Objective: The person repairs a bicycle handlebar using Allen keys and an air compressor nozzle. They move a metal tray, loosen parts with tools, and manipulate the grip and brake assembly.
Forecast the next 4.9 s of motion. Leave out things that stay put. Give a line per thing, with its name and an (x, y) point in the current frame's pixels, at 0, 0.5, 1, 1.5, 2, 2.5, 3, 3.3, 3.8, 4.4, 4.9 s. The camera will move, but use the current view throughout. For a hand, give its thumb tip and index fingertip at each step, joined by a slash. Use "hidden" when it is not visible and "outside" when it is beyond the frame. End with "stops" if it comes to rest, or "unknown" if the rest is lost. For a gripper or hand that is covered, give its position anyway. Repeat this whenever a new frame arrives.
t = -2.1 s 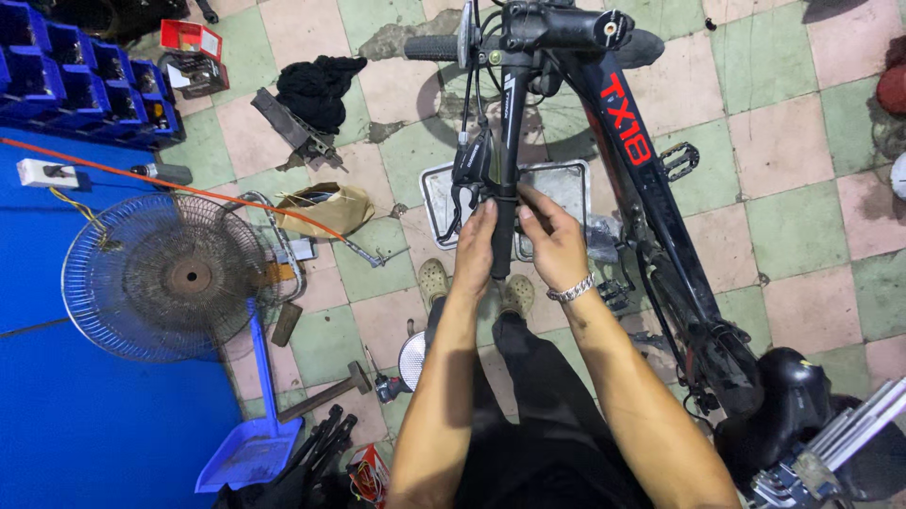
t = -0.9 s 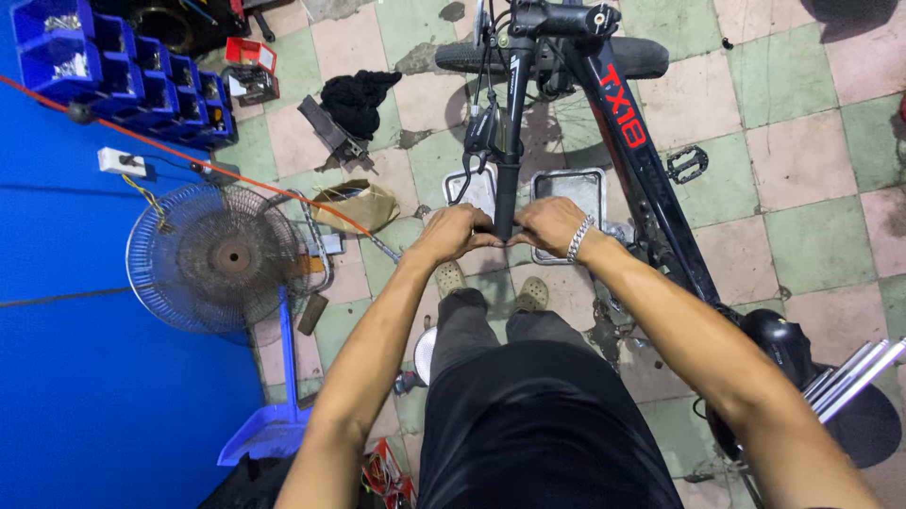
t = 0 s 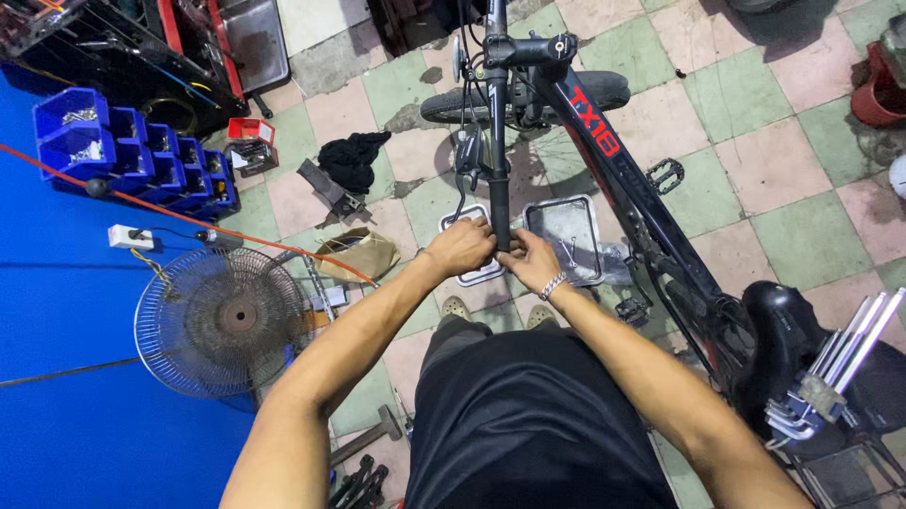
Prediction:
black TX18 bicycle: (613, 156) (600, 172) (599, 176) (596, 176) (593, 165) (597, 151) (594, 148) (590, 147) (581, 145) (568, 144) (576, 144)
left hand: (490, 255)/(484, 246) (493, 270)/(486, 260) (501, 274)/(496, 265) (510, 282)/(506, 273) (496, 288)/(485, 280) (489, 268)/(485, 257) (506, 261)/(495, 248) (505, 260)/(493, 248) (501, 290)/(488, 278) (456, 288)/(454, 283) (476, 273)/(478, 263)
right hand: (499, 257)/(504, 237) (511, 261)/(514, 257) (519, 268)/(529, 261) (526, 278)/(537, 272) (517, 286)/(522, 271) (528, 287)/(526, 282) (517, 262)/(514, 256) (508, 253)/(506, 247) (489, 261)/(490, 262) (476, 265)/(481, 274) (484, 262)/(491, 264)

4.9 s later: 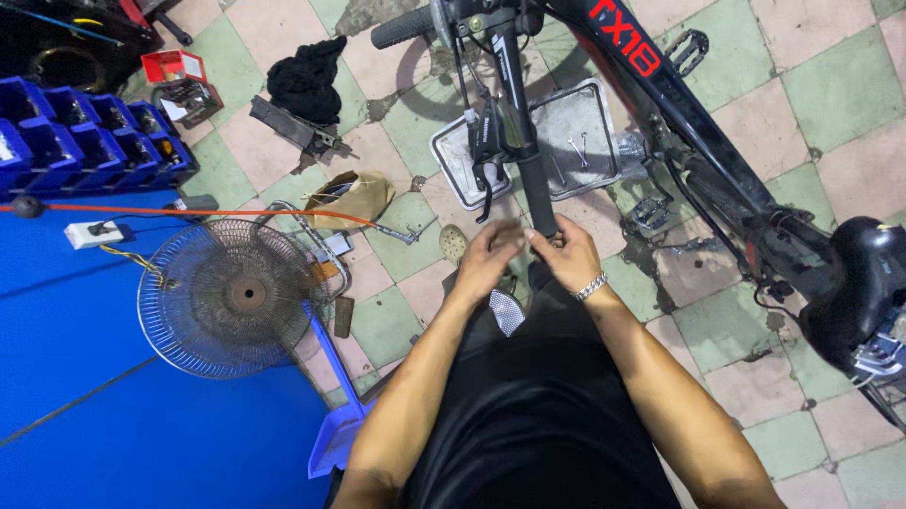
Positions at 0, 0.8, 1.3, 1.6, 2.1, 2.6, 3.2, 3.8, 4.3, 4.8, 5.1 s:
black TX18 bicycle: (650, 72) (657, 72) (654, 70) (656, 71) (668, 72) (672, 72) outside outside (655, 42) (660, 33) (653, 29)
left hand: (520, 246)/(516, 228) (553, 144)/(545, 164) (552, 137)/(530, 168) (545, 136)/(533, 169) (533, 147)/(540, 166) (519, 227)/(511, 229) (456, 221)/(454, 222) (451, 206)/(451, 209) (465, 217)/(459, 221) (468, 224)/(461, 229) (469, 223)/(463, 229)
right hand: (528, 232)/(534, 229) (536, 238)/(535, 225) (544, 240)/(540, 220) (546, 237)/(542, 222) (543, 239)/(539, 221) (592, 146)/(591, 125) outside outside outside outside outside

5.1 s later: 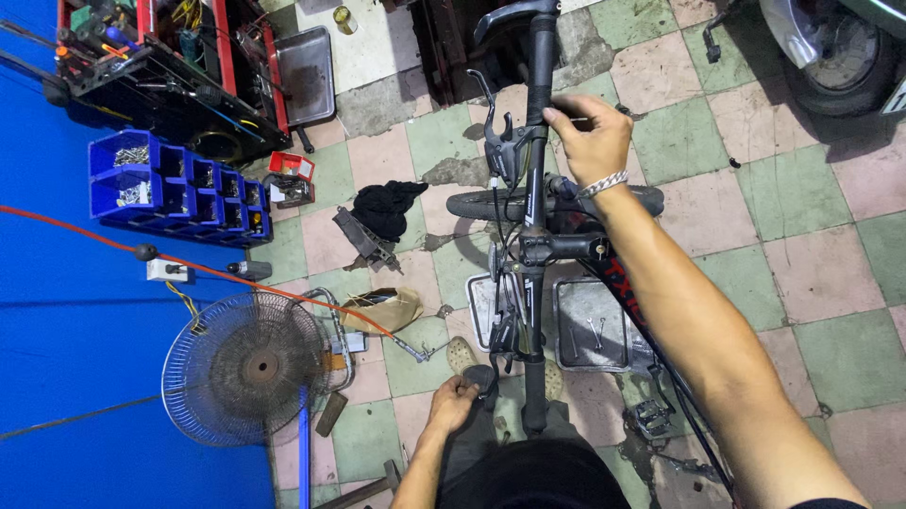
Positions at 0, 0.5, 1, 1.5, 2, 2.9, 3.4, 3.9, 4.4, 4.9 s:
black TX18 bicycle: (640, 322) (653, 307) stops
left hand: (476, 388)/(469, 390) (475, 393)/(468, 394) (477, 391)/(473, 399) (457, 371)/(459, 385) (404, 339)/(408, 340) (332, 214)/(337, 215) (283, 89)/(290, 92) (255, 28)/(261, 30) outside outside
right hand: (549, 112)/(555, 101) (558, 145)/(566, 144) (585, 167)/(592, 163) (522, 337)/(523, 333) (409, 321)/(412, 317) (306, 176)/(316, 174) (261, 39)/(271, 40) outside outside outside

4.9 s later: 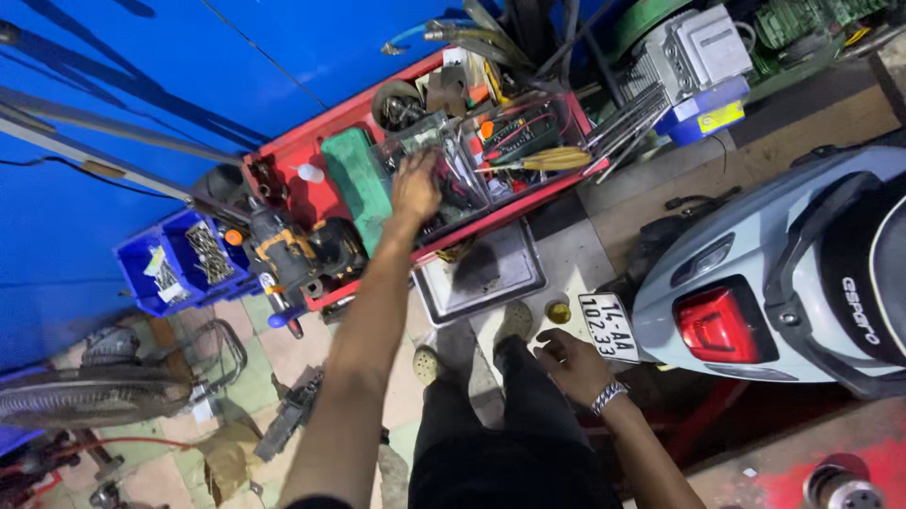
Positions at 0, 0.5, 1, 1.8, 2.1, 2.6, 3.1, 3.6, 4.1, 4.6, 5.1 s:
pink utility knife: (436, 168) (436, 168) (436, 168) (374, 412) (298, 490) outside outside outside outside outside outside
left hand: (432, 182)/(433, 151) (437, 177)/(421, 180) (423, 155)/(405, 152) (309, 466)/(314, 458) outside outside outside outside outside outside outside
right hand: (537, 356)/(540, 342) (556, 330)/(558, 316) (549, 340)/(552, 323) (350, 465)/(353, 471) outside outside outside outside outside outside outside

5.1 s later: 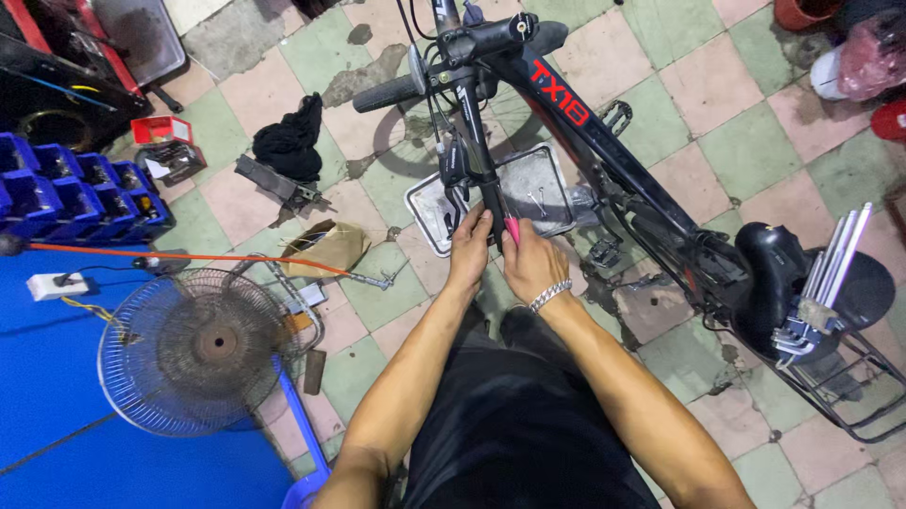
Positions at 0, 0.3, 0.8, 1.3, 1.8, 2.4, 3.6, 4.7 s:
pink utility knife: (511, 228) (509, 223) (509, 220) (514, 236) (522, 256) (540, 316) (528, 238) (527, 242)
left hand: (489, 214)/(491, 201) (489, 214)/(489, 203) (489, 214)/(490, 201) (490, 214)/(492, 201) (491, 215)/(493, 202) (489, 216)/(489, 204) (503, 260)/(480, 245) (498, 253)/(486, 253)
right hand: (507, 233)/(520, 234) (504, 229)/(517, 231) (506, 229)/(521, 230) (513, 243)/(528, 242) (521, 265)/(534, 262) (545, 317)/(551, 311) (511, 254)/(520, 231) (514, 246)/(519, 236)

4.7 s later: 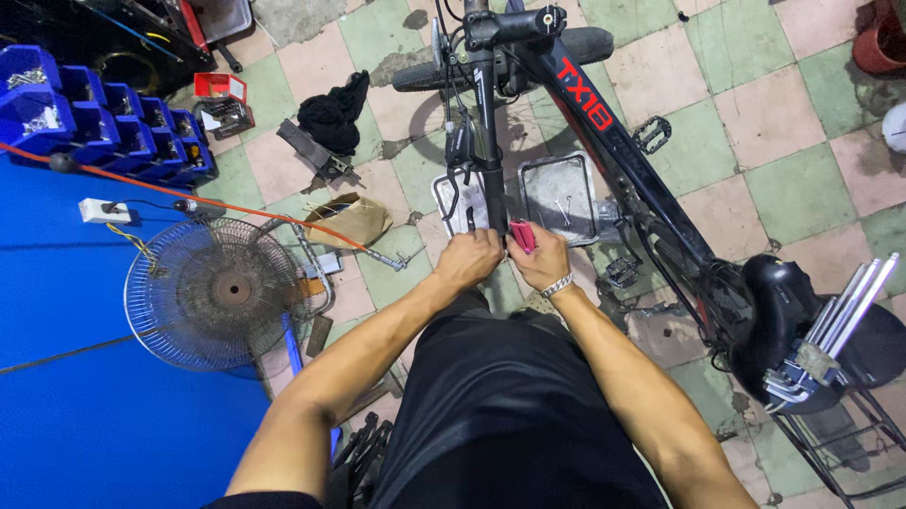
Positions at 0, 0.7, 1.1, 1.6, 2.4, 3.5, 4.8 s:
pink utility knife: (522, 236) (538, 234) (527, 221) (518, 231) (511, 211) (507, 231) (510, 214)
left hand: (496, 244)/(484, 242) (500, 247)/(487, 226) (492, 236)/(486, 227) (485, 227)/(480, 230) (486, 211)/(488, 200) (486, 210)/(489, 203) (492, 221)/(483, 212)
right hand: (509, 238)/(516, 229) (516, 237)/(521, 233) (497, 236)/(511, 221) (507, 231)/(515, 227) (508, 211)/(519, 214) (503, 231)/(515, 236) (500, 221)/(507, 209)

